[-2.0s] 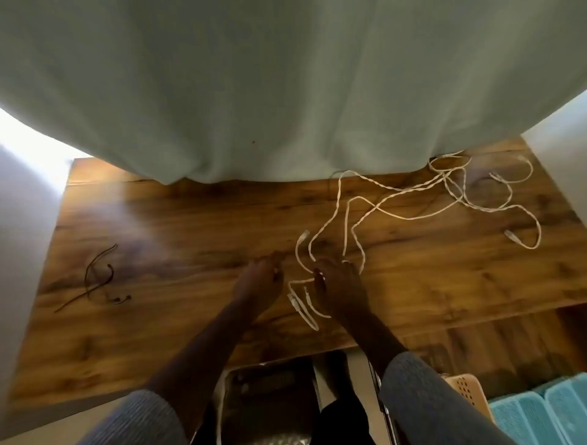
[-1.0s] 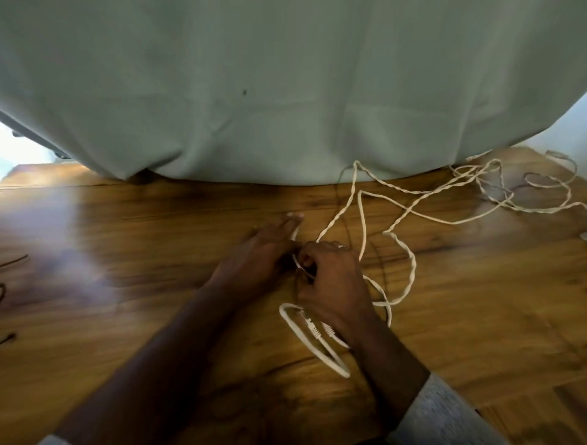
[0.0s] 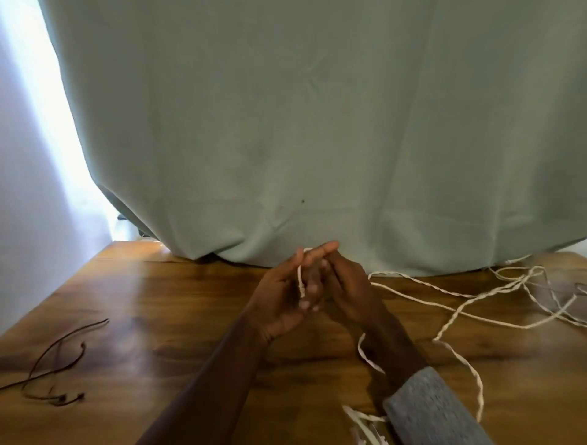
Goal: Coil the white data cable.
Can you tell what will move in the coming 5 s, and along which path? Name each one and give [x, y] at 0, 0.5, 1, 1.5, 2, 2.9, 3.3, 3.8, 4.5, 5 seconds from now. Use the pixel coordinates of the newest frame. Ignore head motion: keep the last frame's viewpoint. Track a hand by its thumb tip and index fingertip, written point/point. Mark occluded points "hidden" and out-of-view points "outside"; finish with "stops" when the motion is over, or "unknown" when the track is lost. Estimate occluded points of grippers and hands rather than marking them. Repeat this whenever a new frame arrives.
smooth white data cable: [301, 278] [259, 279] [291, 296] [293, 310] [282, 295] [258, 280] [282, 287] [289, 287] [260, 277] [254, 276]
twisted white cable: [427, 284] [427, 284] [427, 284] [427, 284] [427, 284] [401, 282] [399, 285] [402, 285] [385, 278] [382, 280]
twisted white cable: [500, 290] [500, 290] [500, 290] [500, 290] [500, 290] [442, 286] [446, 276] [458, 277] [435, 261] [427, 269]
left hand: [307, 252]/[340, 250] [243, 242]/[259, 237] [292, 281]/[290, 301] [290, 281]/[291, 311] [272, 268]/[302, 278] [253, 253]/[259, 242] [287, 275]/[293, 300] [288, 269]/[315, 300] [248, 251]/[277, 251] [245, 251]/[262, 248]
right hand: [322, 261]/[312, 259] [275, 309]/[276, 303] [287, 307]/[294, 301] [297, 284]/[298, 296] [307, 280]/[298, 289] [272, 335]/[284, 332] [298, 299]/[304, 298] [319, 270]/[310, 269] [291, 292]/[288, 287] [274, 321]/[279, 314]

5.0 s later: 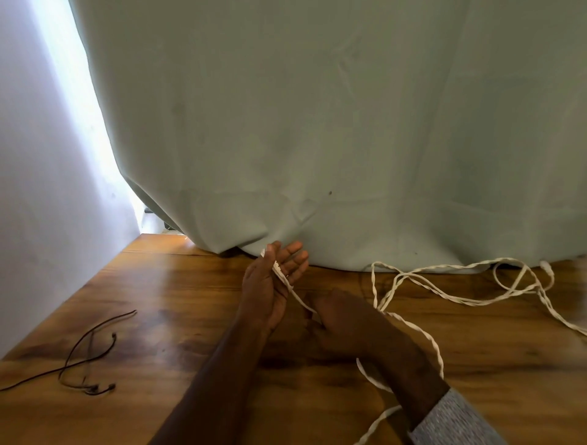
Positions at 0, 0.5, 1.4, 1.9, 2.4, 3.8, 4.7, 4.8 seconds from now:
smooth white data cable: [279, 272] [285, 260] [316, 290] [307, 282] [289, 269] [312, 289] [324, 285] [332, 284]
twisted white cable: [413, 278] [411, 280] [416, 286] [413, 283] [408, 283] [431, 311] [426, 315] [426, 315]
twisted white cable: [463, 267] [467, 268] [464, 258] [470, 257] [462, 261] [468, 260] [462, 259] [462, 259]
left hand: [269, 245]/[287, 243] [294, 253]/[290, 236] [318, 266]/[342, 304] [302, 253]/[340, 267] [271, 245]/[302, 243] [313, 258]/[331, 299] [318, 267]/[332, 283] [327, 269]/[345, 276]
right hand: [300, 319]/[305, 311] [302, 329]/[307, 324] [338, 272]/[331, 277] [336, 268]/[324, 274] [310, 297]/[317, 298] [332, 280]/[327, 276] [327, 258]/[325, 274] [337, 254]/[331, 269]

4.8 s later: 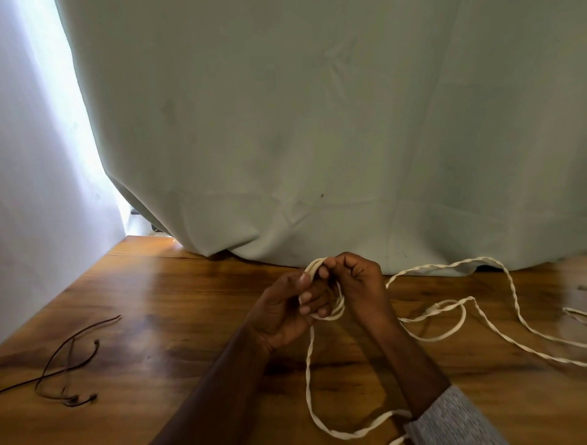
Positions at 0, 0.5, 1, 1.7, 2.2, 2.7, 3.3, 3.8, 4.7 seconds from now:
smooth white data cable: [324, 288] [322, 291] [322, 288] [277, 259] [280, 256] [294, 272] [306, 285] [302, 294] [290, 284]
twisted white cable: [417, 319] [417, 319] [425, 317] [416, 315] [404, 296] [415, 315] stops
left hand: [319, 273]/[336, 279] [309, 262]/[309, 286] [311, 263]/[338, 280] [258, 240]/[286, 234] [284, 248]/[300, 247] [303, 270]/[306, 275] [301, 267]/[314, 293] [303, 276]/[317, 305] [279, 259]/[286, 281]
right hand: [328, 258]/[322, 273] [331, 258]/[320, 275] [331, 260]/[329, 272] [312, 294]/[308, 293] [291, 316]/[298, 309] [305, 292]/[305, 282] [318, 277]/[316, 270] [318, 273]/[307, 268] [312, 268]/[298, 281]

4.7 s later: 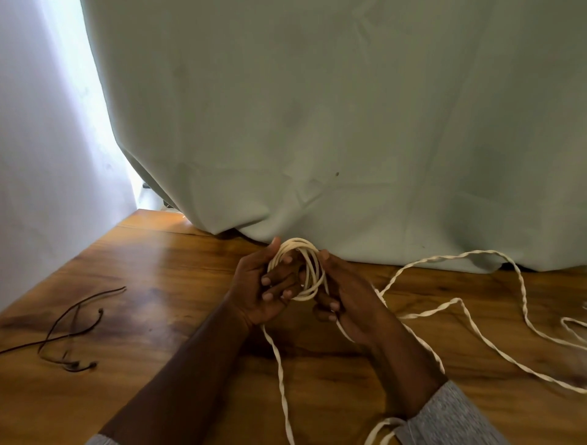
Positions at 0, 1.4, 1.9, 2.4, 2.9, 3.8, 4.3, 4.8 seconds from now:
smooth white data cable: [297, 267] [279, 244] [260, 240] [298, 239] [321, 257] [313, 271] [326, 274] [320, 255]
left hand: [287, 240]/[293, 263] [261, 226]/[292, 224] [239, 217]/[266, 216] [303, 238]/[305, 255] [329, 254]/[329, 280] [309, 237]/[311, 266] [326, 240]/[347, 272] [305, 230]/[318, 249]
right hand: [322, 251]/[306, 264] [322, 275]/[329, 295] [309, 294]/[303, 284] [303, 292]/[297, 286] [325, 255]/[324, 251] [334, 235]/[308, 256] [368, 235]/[341, 262] [349, 231]/[333, 245]

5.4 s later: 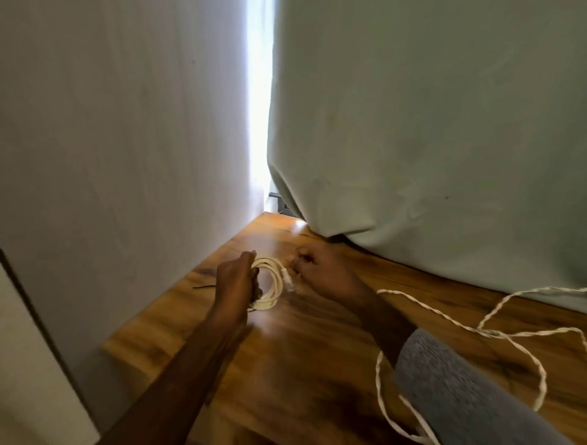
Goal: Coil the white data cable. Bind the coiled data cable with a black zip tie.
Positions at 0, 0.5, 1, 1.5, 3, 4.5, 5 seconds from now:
smooth white data cable: [268, 282] [190, 280] [197, 281] [216, 279] [362, 257] [403, 269] [417, 254]
black zip tie: [207, 286] [235, 286] [254, 274] [285, 286] [402, 277] [403, 280] [411, 230]
black zip tie: [229, 276] [229, 276] [235, 273] [287, 286] stops
left hand: [253, 253]/[261, 269] [168, 261]/[180, 272] [175, 263]/[188, 276] [195, 259]/[209, 268] [346, 240]/[354, 244] [391, 240]/[397, 259] [398, 233]/[407, 259]
right hand: [292, 258]/[288, 271] [249, 288]/[240, 278] [267, 276]/[260, 280] [299, 285]/[292, 278] [431, 278]/[425, 280] [423, 284]/[419, 274] [414, 281]/[420, 269]

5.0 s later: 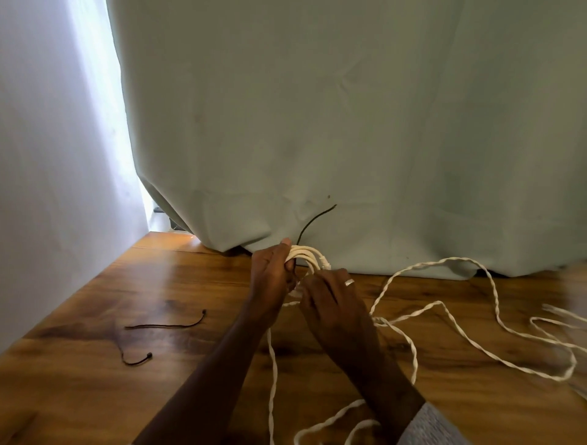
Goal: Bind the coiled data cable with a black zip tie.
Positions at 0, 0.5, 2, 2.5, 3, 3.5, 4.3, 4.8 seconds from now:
smooth white data cable: [305, 260] [316, 299] [334, 318] [331, 313] [331, 316] [326, 317] [322, 312] [312, 300]
black zip tie: [302, 233] [319, 249] [362, 275] [346, 282] [344, 279] [337, 286] [339, 280] [320, 278]
left hand: [285, 240]/[296, 268] [316, 259]/[323, 285] [341, 284]/[350, 292] [337, 279]/[344, 290] [338, 282]/[343, 294] [337, 282]/[338, 297] [325, 275]/[332, 283] [305, 265]/[307, 284]
right hand: [302, 293]/[305, 279] [328, 267]/[327, 261] [376, 259]/[384, 252] [355, 269]/[350, 263] [353, 271]/[346, 267] [345, 271]/[341, 266] [368, 258]/[362, 262] [344, 265]/[339, 267]

